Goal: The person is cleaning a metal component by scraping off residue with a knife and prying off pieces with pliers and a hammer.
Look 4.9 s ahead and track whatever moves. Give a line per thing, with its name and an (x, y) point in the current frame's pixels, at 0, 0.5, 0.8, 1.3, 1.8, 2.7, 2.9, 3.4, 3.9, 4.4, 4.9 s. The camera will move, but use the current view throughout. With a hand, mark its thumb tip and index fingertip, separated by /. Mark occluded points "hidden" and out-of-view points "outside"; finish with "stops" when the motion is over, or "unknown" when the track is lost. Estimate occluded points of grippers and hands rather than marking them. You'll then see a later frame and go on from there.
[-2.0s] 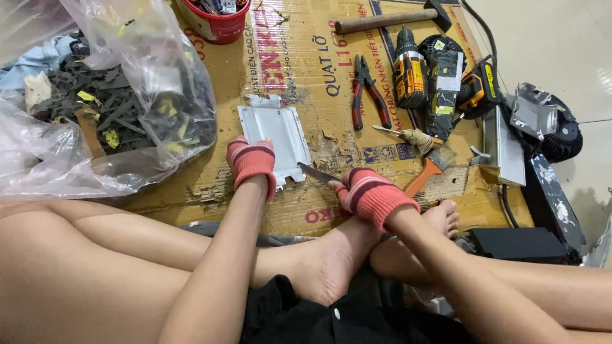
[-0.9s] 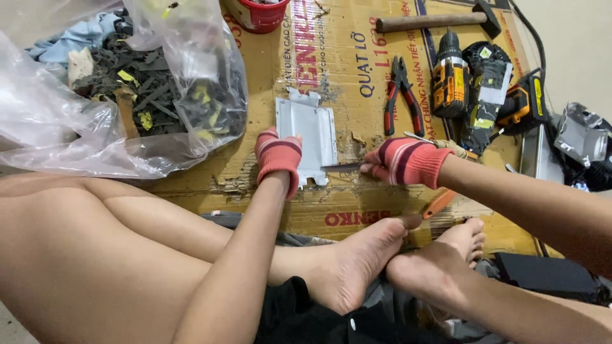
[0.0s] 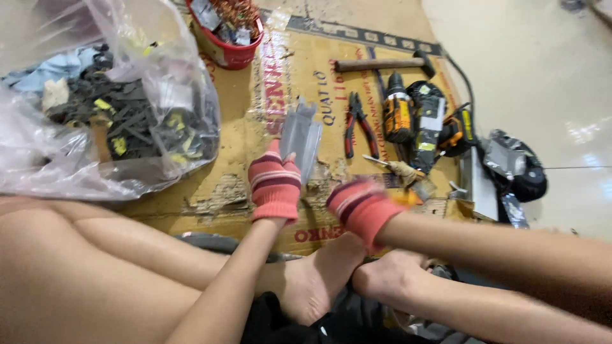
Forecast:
silver metal plate: (300, 141) (273, 129) (287, 134) (303, 140) (306, 142) (291, 145) (299, 138) (311, 134) (299, 124) (281, 138) (289, 132)
knife with yellow handle: (341, 179) (350, 173) (353, 167) stops
left hand: (294, 158)/(280, 142) (274, 135)/(249, 139) (288, 139)/(264, 138) (299, 151)/(277, 146) (293, 155)/(274, 166) (290, 151)/(266, 152) (297, 148)/(264, 149) (298, 146)/(272, 147) (306, 133)/(283, 137) (281, 142)/(255, 149) (283, 143)/(265, 148)
right hand: (358, 225)/(350, 213) (349, 180)/(361, 173) (319, 175)/(313, 178) (339, 181)/(332, 183) (353, 171)/(343, 176) (332, 173)/(327, 182) (332, 173)/(329, 180) (328, 157)/(325, 189) (399, 161)/(381, 177) (383, 170)/(382, 177) (324, 169)/(329, 160)

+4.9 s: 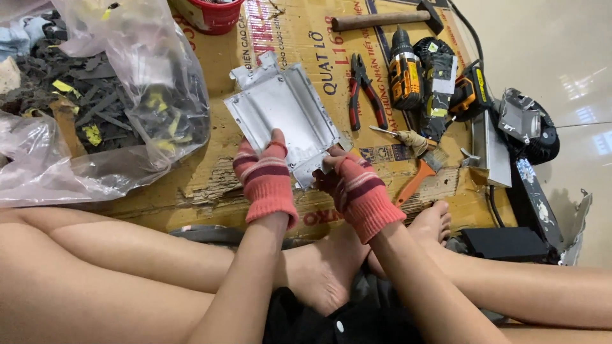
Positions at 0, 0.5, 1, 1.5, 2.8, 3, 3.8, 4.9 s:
silver metal plate: (284, 117) (283, 116) (282, 121) (270, 132) (258, 129) (252, 129) stops
knife with yellow handle: (374, 167) (374, 167) (374, 167) (374, 167) (315, 181) (333, 197) (342, 199) (356, 198)
left hand: (278, 130)/(258, 136) (278, 128)/(259, 135) (277, 132)/(252, 139) (272, 134)/(244, 131) (259, 144)/(227, 147) (252, 130)/(220, 126) (280, 173)/(261, 129) (281, 174)/(257, 123)
right hand: (326, 158)/(330, 147) (330, 161)/(331, 148) (347, 150)/(341, 146) (400, 169)/(400, 158) (311, 182)/(318, 158) (326, 189)/(330, 187) (333, 205)/(323, 203) (346, 193)/(346, 199)

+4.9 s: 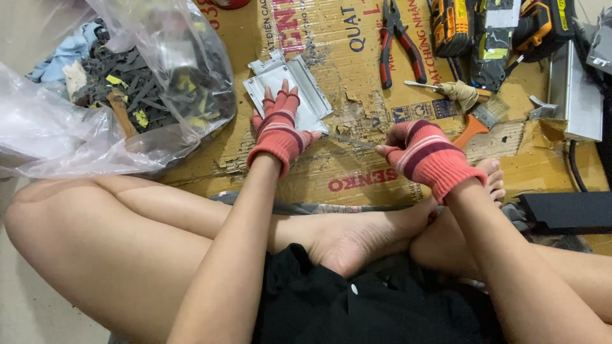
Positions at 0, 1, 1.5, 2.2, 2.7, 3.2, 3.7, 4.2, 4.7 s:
silver metal plate: (288, 96) (291, 98) (292, 96) (290, 96) (282, 104) (249, 69) (276, 89) (304, 126) (277, 142)
knife with yellow handle: (375, 147) (342, 157) (345, 155) (365, 143) (371, 105) (374, 105) (353, 115) (385, 134) (362, 113)
left hand: (322, 135)/(295, 88) (323, 137)/(298, 89) (324, 136)/(297, 89) (323, 135)/(296, 92) (276, 108)/(244, 115) (233, 80)/(210, 85) (264, 102)/(241, 118) (249, 98)/(236, 103) (262, 138)/(233, 147)
right hand: (386, 147)/(387, 155) (344, 157)/(353, 163) (348, 155)/(358, 162) (364, 140)/(368, 143) (366, 111)/(367, 108) (359, 114)/(369, 111) (341, 106)/(343, 127) (362, 113)/(364, 109) (361, 121)/(355, 103)

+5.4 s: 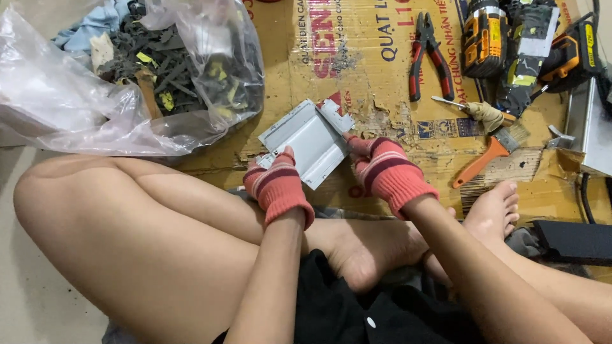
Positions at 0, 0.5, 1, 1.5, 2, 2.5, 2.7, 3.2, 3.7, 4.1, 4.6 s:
knife with yellow handle: (349, 140) (353, 134) (357, 132) (363, 124) (359, 124) (357, 120) (359, 120) (346, 133) (349, 141) (347, 135) (332, 135)
left hand: (294, 139)/(257, 156) (287, 153)/(269, 159) (284, 153)/(265, 158) (285, 153)/(268, 159) (283, 152)/(267, 160) (281, 151)/(262, 157) (280, 152)/(268, 158) (293, 139)/(264, 155) (292, 149)/(263, 166) (281, 155)/(263, 163) (284, 154)/(279, 161)
right hand: (353, 144)/(342, 140) (357, 153)/(347, 141) (367, 143)/(358, 140) (368, 139)/(364, 132) (367, 140)/(356, 135) (372, 133)/(359, 125) (363, 137)/(356, 129) (351, 167)/(339, 153) (367, 154)/(347, 143) (362, 151)/(345, 142) (329, 160)/(321, 144)

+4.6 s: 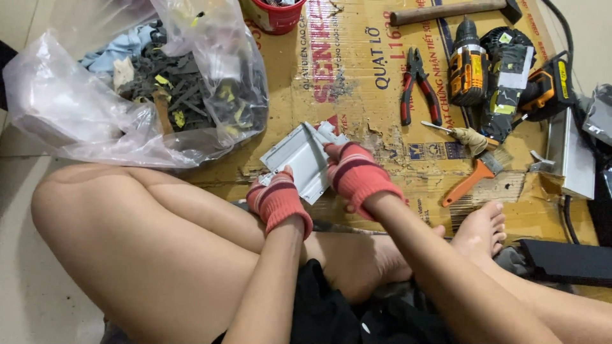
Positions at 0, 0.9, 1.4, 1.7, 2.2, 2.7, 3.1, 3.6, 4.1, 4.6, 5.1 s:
knife with yellow handle: (327, 150) (319, 170) (310, 175) (324, 161) (304, 177) (340, 149) (343, 147) (349, 146) stops
left hand: (282, 168)/(277, 174) (288, 162)/(261, 178) (277, 169)/(264, 179) (294, 166)/(260, 187) (277, 174)/(264, 178) (280, 168)/(261, 179) (281, 167)/(265, 173) (289, 158)/(260, 168) (292, 163)/(260, 179) (291, 163)/(257, 177) (284, 166)/(261, 174)
right hand: (324, 173)/(317, 158) (323, 185)/(315, 173) (331, 196)/(308, 179) (345, 195)/(321, 165) (334, 185)/(325, 170) (350, 172)/(334, 157) (350, 163)/(339, 156) (347, 158)/(343, 151) (359, 159)/(346, 147) (359, 161)/(348, 150) (354, 154)/(350, 146)

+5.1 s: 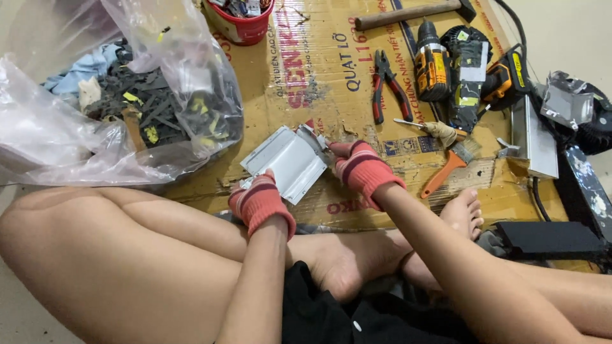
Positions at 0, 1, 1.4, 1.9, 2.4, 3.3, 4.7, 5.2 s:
silver metal plate: (284, 164) (281, 166) (291, 151) (366, 154) (370, 148) (345, 152) (297, 154) (291, 148)
knife with yellow handle: (331, 149) (327, 147) (378, 135) hidden hidden hidden (382, 152) (341, 192)
left hand: (264, 174)/(242, 183) (260, 171)/(253, 178) (276, 150)/(248, 147) (360, 150)/(325, 132) (372, 144)/(336, 121) (334, 148)/(306, 125) (286, 175)/(278, 176) (290, 172)/(272, 186)
right hand: (332, 157)/(328, 150) (337, 151)/(337, 141) (368, 143)/(372, 132) (409, 131)/(408, 133) (423, 117)/(409, 127) (395, 133)/(393, 131) (375, 153)/(378, 149) (351, 202)/(340, 192)

